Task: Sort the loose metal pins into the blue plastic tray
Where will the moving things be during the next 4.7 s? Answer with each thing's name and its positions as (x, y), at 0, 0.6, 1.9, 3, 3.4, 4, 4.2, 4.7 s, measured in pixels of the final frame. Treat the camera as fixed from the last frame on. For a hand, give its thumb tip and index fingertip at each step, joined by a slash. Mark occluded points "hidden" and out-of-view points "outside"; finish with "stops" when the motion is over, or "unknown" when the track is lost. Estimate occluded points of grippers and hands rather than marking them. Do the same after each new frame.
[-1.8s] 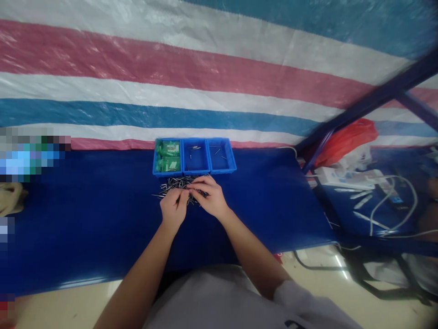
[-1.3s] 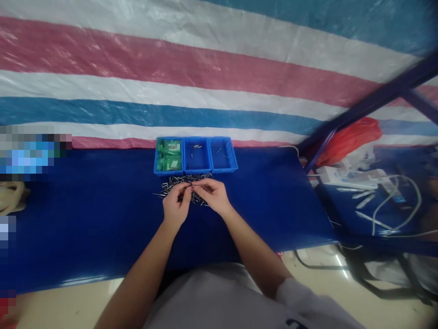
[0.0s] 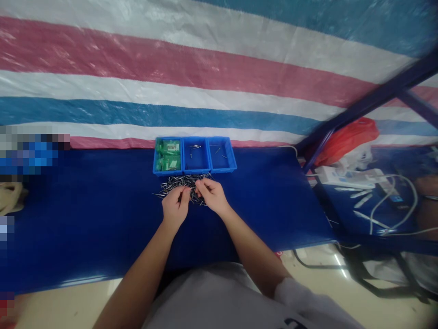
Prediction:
left hand: (188, 190)/(189, 190) (184, 189)/(188, 190) (187, 189)/(188, 189) (181, 189)/(187, 190) (182, 189)/(187, 190) (187, 188)/(179, 177) (186, 187)/(180, 178) (186, 188)/(181, 179)
right hand: (196, 182)/(197, 193) (203, 177)/(201, 179) (197, 184)/(195, 181) (202, 183)/(196, 181) (198, 187)/(193, 184) (196, 184)/(194, 183) (195, 185)/(195, 183) (197, 183)/(199, 178)

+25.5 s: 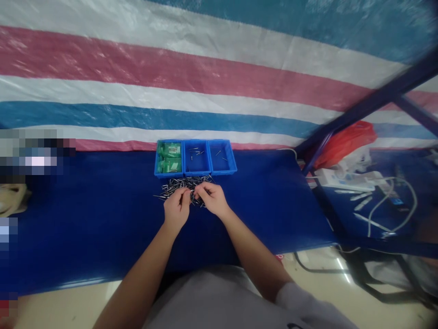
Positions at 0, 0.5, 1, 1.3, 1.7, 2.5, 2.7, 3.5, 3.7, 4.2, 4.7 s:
small metal pin: (193, 191) (197, 188) (197, 185) (197, 188) (196, 188) (196, 185) (198, 182) (194, 185) (195, 185) hidden hidden
right hand: (196, 187)/(195, 195) (198, 185)/(198, 194) (199, 183)/(199, 190) (198, 185)/(198, 191) (197, 185)/(198, 192) (199, 184)/(198, 184) (201, 182)/(198, 181) (200, 184)/(197, 182) (199, 184)/(197, 182) (202, 182)/(202, 167) (195, 192)/(189, 188)

